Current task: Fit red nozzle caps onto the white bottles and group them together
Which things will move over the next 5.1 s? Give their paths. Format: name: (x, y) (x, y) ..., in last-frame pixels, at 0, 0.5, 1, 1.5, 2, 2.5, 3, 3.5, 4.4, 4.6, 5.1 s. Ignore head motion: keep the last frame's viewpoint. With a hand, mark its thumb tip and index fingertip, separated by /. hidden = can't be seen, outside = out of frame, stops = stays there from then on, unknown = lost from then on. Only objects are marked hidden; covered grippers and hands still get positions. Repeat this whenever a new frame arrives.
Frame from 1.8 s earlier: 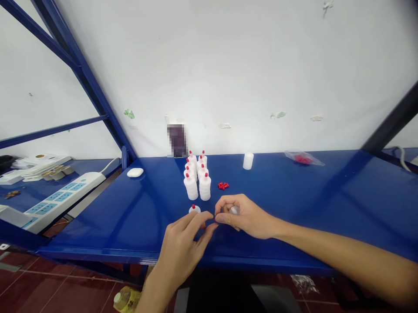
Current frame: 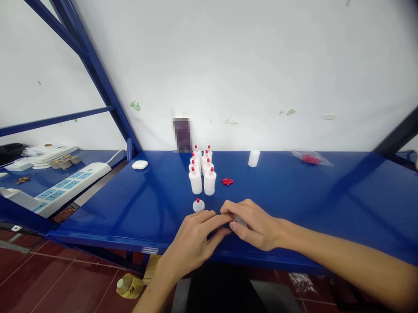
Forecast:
white nozzle lid: (238, 220) (237, 232) (199, 198) (202, 203) (198, 195) stops
small red nozzle cap: hidden (230, 231) (191, 196) (198, 196) (196, 189) stops
left hand: (227, 229)/(235, 223) (228, 233)/(234, 229) (197, 196)/(193, 196) (200, 198)/(194, 192) (209, 204)/(207, 211) (209, 203)/(210, 207) (213, 209)/(216, 217) (217, 211)/(219, 215) (219, 217)/(220, 221) (217, 216)/(219, 220) (214, 213)/(215, 215)
right hand: (229, 227)/(230, 226) (224, 238)/(216, 222) (231, 197)/(227, 194) (241, 185)/(236, 184) (242, 187)/(238, 185) (230, 187)/(224, 183) (229, 187)/(227, 185) (225, 209)/(222, 209) (233, 217)/(232, 209) (231, 217)/(233, 212) (223, 214)/(221, 209)

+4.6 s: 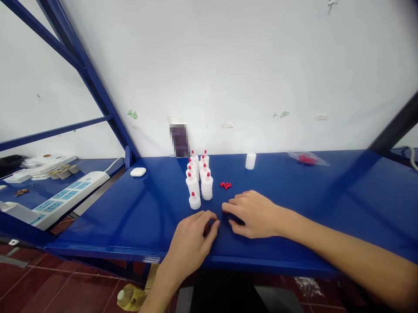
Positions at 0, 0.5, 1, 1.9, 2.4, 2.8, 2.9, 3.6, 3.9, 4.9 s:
white nozzle lid: hidden hidden hidden hidden hidden (189, 192) (189, 192) (197, 197) stops
small red nozzle cap: hidden (216, 218) hidden hidden hidden (179, 194) (179, 193) (192, 189) stops
left hand: (215, 221)/(217, 225) (212, 218)/(214, 220) (214, 220)/(219, 221) (229, 230)/(237, 227) (230, 232)/(240, 226) (185, 197)/(185, 194) (183, 194)/(180, 187) (190, 198)/(189, 191) (216, 228)/(222, 225) (214, 226)/(214, 226)
right hand: (230, 221)/(231, 216) (222, 219)/(220, 213) (225, 221)/(222, 215) (231, 230)/(210, 214) (232, 234)/(219, 218) (224, 213)/(221, 210) (224, 214)/(222, 214) (231, 189)/(225, 184) (230, 189)/(225, 187) (216, 223)/(217, 223)

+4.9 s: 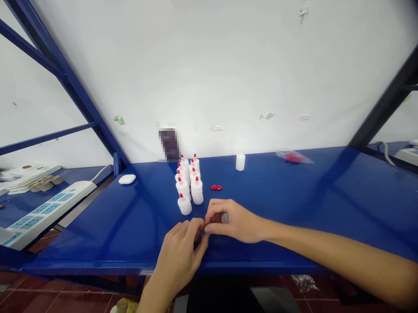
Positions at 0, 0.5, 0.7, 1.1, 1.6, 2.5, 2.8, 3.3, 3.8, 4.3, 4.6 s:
white nozzle lid: (225, 218) hidden hidden hidden (220, 228) (206, 221) (201, 219) (180, 196) (183, 195) (183, 200) (183, 200)
small red nozzle cap: hidden (211, 234) hidden hidden hidden (219, 235) (189, 228) (182, 207) (177, 190) (180, 192) (180, 192)
left hand: (204, 232)/(204, 232) (206, 236)/(207, 243) (212, 238)/(215, 241) (214, 237)/(217, 242) (213, 239)/(215, 240) (215, 239)/(219, 238) (198, 226)/(197, 238) (174, 191)/(169, 207) (181, 190)/(178, 197) (175, 208)/(169, 225) (183, 220)/(174, 241)
right hand: (204, 229)/(206, 228) (211, 244)/(198, 221) (218, 249)/(193, 223) (215, 245)/(187, 220) (216, 238)/(196, 229) (217, 244)/(199, 226) (214, 221)/(203, 204) (224, 189)/(217, 185) (223, 191)/(216, 190) (247, 147)/(240, 140) (241, 146)/(235, 146)

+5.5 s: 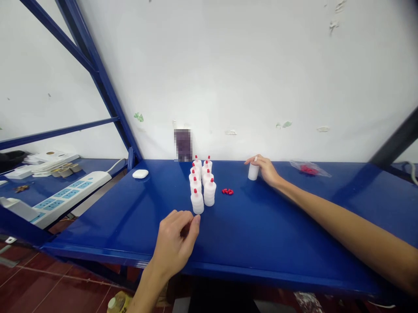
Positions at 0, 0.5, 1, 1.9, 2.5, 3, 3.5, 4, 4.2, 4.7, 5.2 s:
white nozzle lid: hidden hidden hidden (255, 185) (225, 214) (224, 224) (228, 222) (232, 223) (215, 216) (198, 186) (197, 192)
bottle-shaped stack of white lids: (253, 171) (255, 179) (259, 180) (263, 194) (233, 215) (229, 224) (234, 222) (241, 222) (238, 220) (247, 212) (248, 189)
small red nozzle cap: hidden hidden hidden hidden (214, 213) (217, 223) (212, 218) (207, 214) (205, 213) (193, 183) (190, 185)
left hand: (196, 218)/(188, 240) (248, 214)/(244, 196) (232, 203)/(237, 192) (234, 196)/(243, 195) (211, 220)/(212, 211) (215, 227)/(217, 217) (217, 227)/(222, 224) (222, 228)/(227, 224) (208, 214)/(209, 215) (195, 186)/(194, 183) (192, 189)/(191, 188)
right hand: (252, 162)/(246, 164) (252, 170)/(245, 173) (253, 170)/(245, 172) (247, 187)/(244, 190) (214, 220)/(218, 223) (218, 233)/(220, 228) (214, 228)/(225, 231) (218, 227)/(231, 231) (218, 224)/(226, 230) (226, 219)/(236, 221) (240, 191)/(236, 186)

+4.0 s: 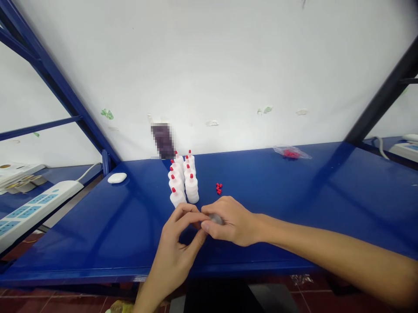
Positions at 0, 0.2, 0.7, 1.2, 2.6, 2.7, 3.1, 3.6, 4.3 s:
white nozzle lid: (216, 220) (196, 216) (177, 185) (177, 192) (175, 195) stops
bottle-shaped stack of white lids: (219, 221) (215, 219) (225, 209) (230, 182) hidden hidden hidden hidden hidden
white nozzle lid: hidden hidden hidden hidden hidden hidden hidden (204, 223) (194, 209)
small red nozzle cap: (186, 216) (184, 215) (170, 183) (168, 185) stops
left hand: (205, 228)/(209, 223) (187, 216)/(187, 217) (173, 186)/(172, 183) (170, 190)/(170, 189) (209, 232)/(207, 246) (208, 232)/(206, 248) (208, 233)/(212, 239) (200, 225)/(197, 238) (200, 222)/(200, 226)
right hand: (199, 228)/(215, 230) (199, 225)/(210, 230) (208, 217)/(220, 218) (226, 184)/(221, 180) (206, 235)/(209, 225) (206, 235)/(210, 225) (208, 229)/(205, 222) (202, 222)/(199, 204) (222, 194)/(220, 194)

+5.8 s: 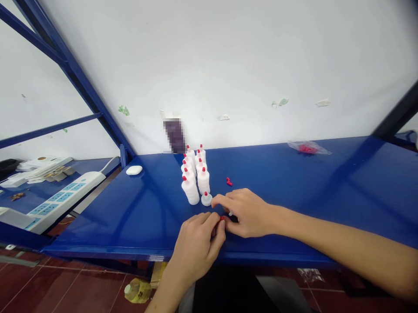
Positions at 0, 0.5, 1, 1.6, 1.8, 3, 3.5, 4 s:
white nozzle lid: hidden hidden hidden hidden hidden (198, 198) (207, 197) (207, 197)
small red nozzle cap: (223, 218) hidden hidden hidden hidden (202, 193) (204, 191) (206, 190)
left hand: (221, 222)/(218, 237) (222, 228)/(226, 237) (224, 227)/(224, 241) (226, 227)/(224, 238) (226, 232)/(221, 240) (204, 196)/(202, 200) (204, 194)/(203, 195) (212, 215)/(215, 212)
right hand: (226, 220)/(213, 209) (221, 232)/(208, 214) (223, 239)/(205, 219) (219, 219)/(221, 220) (223, 224)/(219, 218) (235, 181)/(230, 177) (232, 184)/(233, 184) (227, 194)/(226, 193)

